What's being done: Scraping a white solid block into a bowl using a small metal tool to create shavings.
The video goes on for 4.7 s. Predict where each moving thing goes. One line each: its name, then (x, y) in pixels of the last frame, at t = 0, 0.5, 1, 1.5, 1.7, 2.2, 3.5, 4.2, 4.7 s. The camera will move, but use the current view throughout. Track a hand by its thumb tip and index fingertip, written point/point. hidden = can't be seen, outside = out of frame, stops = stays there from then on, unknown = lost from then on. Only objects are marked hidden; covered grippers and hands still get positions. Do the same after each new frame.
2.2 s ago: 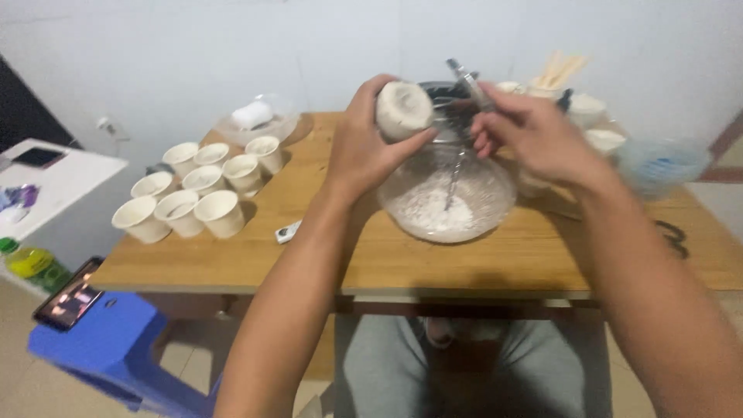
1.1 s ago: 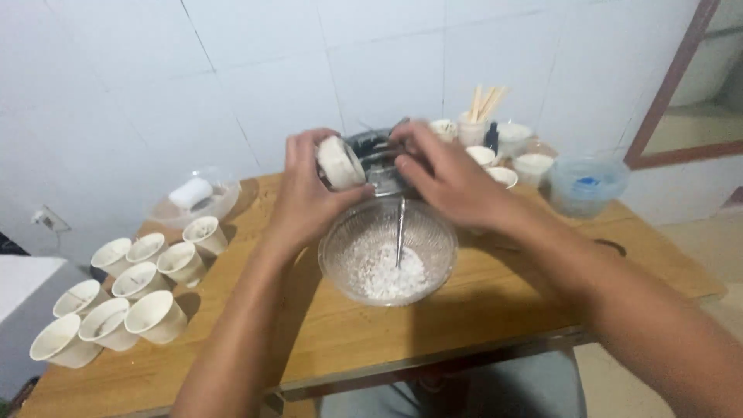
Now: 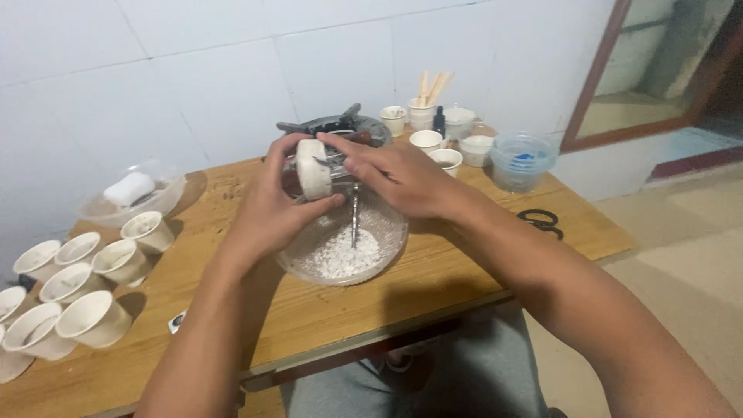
right hand: (350, 163)/(321, 138) (343, 168)/(322, 138) (348, 167)/(327, 142) (343, 164)/(321, 142) (343, 162)/(320, 139) (337, 166)/(315, 135) (323, 165)/(306, 141) (331, 177)/(315, 142) (335, 171)/(321, 141)

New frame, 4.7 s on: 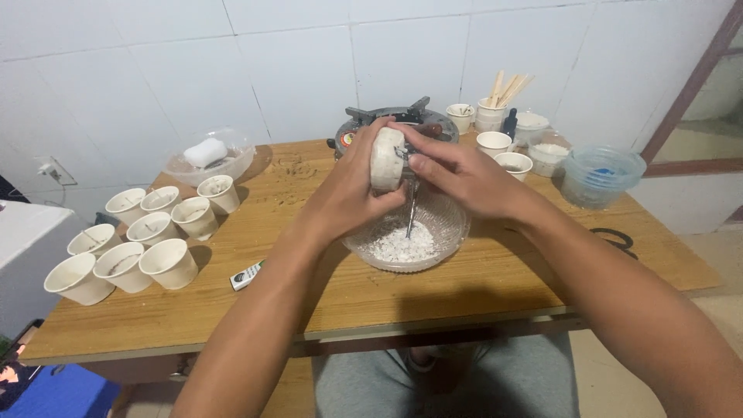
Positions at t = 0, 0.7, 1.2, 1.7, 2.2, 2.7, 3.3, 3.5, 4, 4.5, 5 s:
right hand: (410, 160)/(395, 129) (405, 172)/(394, 135) (413, 152)/(390, 137) (408, 169)/(395, 131) (410, 166)/(396, 136) (415, 168)/(398, 133) (419, 158)/(402, 128) (417, 154)/(396, 133) (413, 156)/(392, 112) stops

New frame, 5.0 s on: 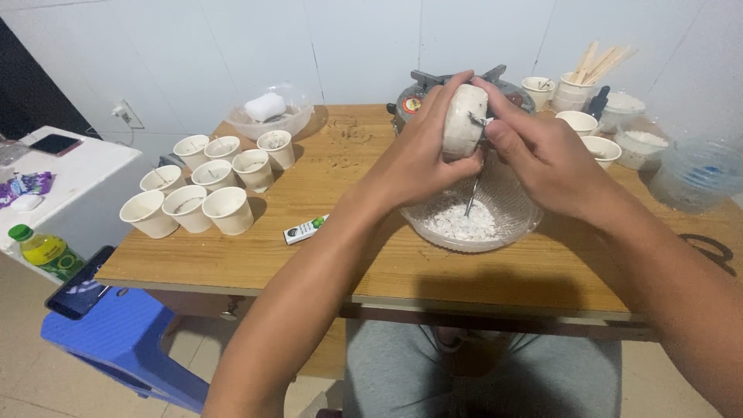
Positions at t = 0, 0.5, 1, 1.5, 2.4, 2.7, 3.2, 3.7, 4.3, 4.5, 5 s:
small metal utility knife: (484, 123) (482, 121) (484, 119) (484, 124) (489, 127) (488, 123) (487, 120) (490, 118) (491, 117) (497, 111) (486, 126)
right hand: (491, 126)/(475, 76) (492, 123)/(474, 77) (493, 125)/(476, 79) (495, 127)/(479, 74) (496, 130)/(478, 73) (492, 128)/(472, 89) (490, 124)/(468, 105) (492, 125)/(465, 136) (492, 121)/(478, 76) (500, 119)/(479, 151) (495, 128)/(472, 72)

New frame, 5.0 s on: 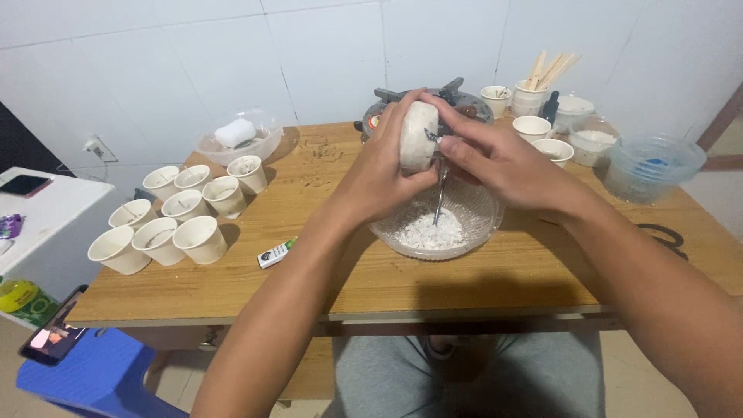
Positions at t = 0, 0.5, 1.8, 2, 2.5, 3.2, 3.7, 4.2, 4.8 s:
small metal utility knife: (438, 140) (439, 134) (443, 136) (442, 133) (443, 131) (441, 136) (447, 128) (443, 146) (436, 147)
right hand: (444, 142)/(421, 91) (443, 138)/(423, 100) (447, 139)/(426, 109) (445, 136)/(423, 108) (443, 131)/(421, 120) (448, 141)/(427, 113) (449, 130)/(424, 118) (444, 148)/(428, 111) (441, 151)/(432, 111)

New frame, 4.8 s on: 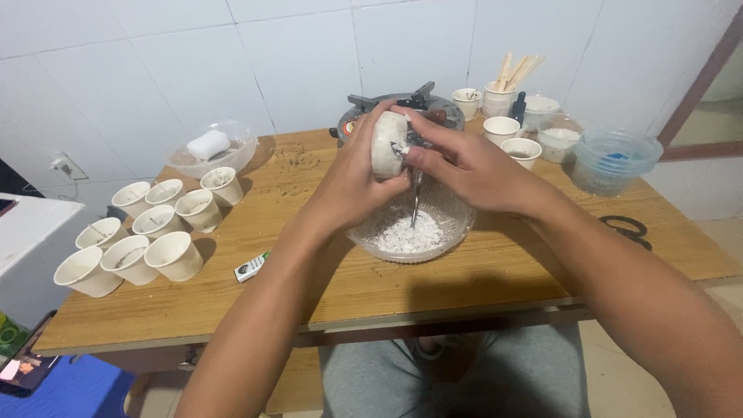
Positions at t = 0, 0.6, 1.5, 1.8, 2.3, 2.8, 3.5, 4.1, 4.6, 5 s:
round white solid block: (389, 145) (392, 148) (388, 146) (378, 153) (396, 125) (388, 134) stops
small metal utility knife: (404, 151) (408, 150) (417, 149) (411, 158) (417, 140) (406, 144) (407, 135) stops
left hand: (407, 179)/(396, 102) (412, 189)/(400, 107) (391, 160)/(377, 122) (386, 145)/(380, 128) (386, 94)/(398, 109) (355, 104)/(388, 106) (357, 104)/(386, 115) (358, 103)/(387, 114) (352, 103)/(387, 106) (351, 100)/(388, 106)
right hand: (407, 154)/(399, 115) (402, 149)/(399, 123) (419, 149)/(404, 117) (416, 160)/(401, 120) (420, 143)/(408, 95) (407, 143)/(392, 101) (416, 138)/(398, 102) (414, 141)/(400, 103) (413, 141)/(395, 113) (413, 142)/(394, 113)

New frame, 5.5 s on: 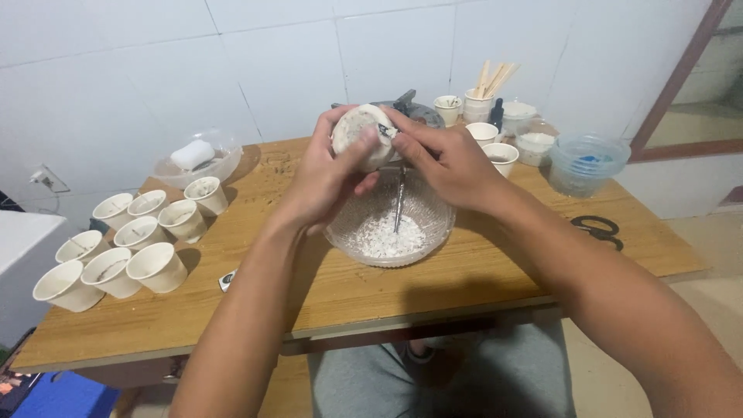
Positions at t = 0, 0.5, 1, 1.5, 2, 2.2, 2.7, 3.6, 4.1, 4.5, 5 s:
round white solid block: (363, 137) (368, 143) (356, 142) (354, 132) (341, 113) (335, 121) (336, 127) (338, 127) (335, 127) stops
small metal utility knife: (391, 134) (393, 138) (404, 138) (420, 178) (409, 184) (410, 185) (408, 186) (410, 181) (413, 185) (418, 189) (421, 191)
left hand: (371, 130)/(363, 112) (399, 180)/(364, 112) (343, 180)/(366, 108) (374, 168)/(353, 95) (371, 139)/(331, 80) (364, 143)/(323, 89) (364, 151)/(326, 93) (367, 152)/(327, 94) (366, 151)/(324, 94) (364, 148)/(319, 92) (363, 146)/(318, 92)
right hand: (398, 142)/(381, 114) (401, 136)/(383, 111) (406, 138)/(390, 123) (429, 188)/(410, 174) (400, 185)/(422, 187) (404, 204)/(422, 186) (397, 208)/(409, 181) (404, 199)/(429, 188) (417, 186)/(427, 178) (418, 186)/(427, 186) (442, 180)/(397, 178)

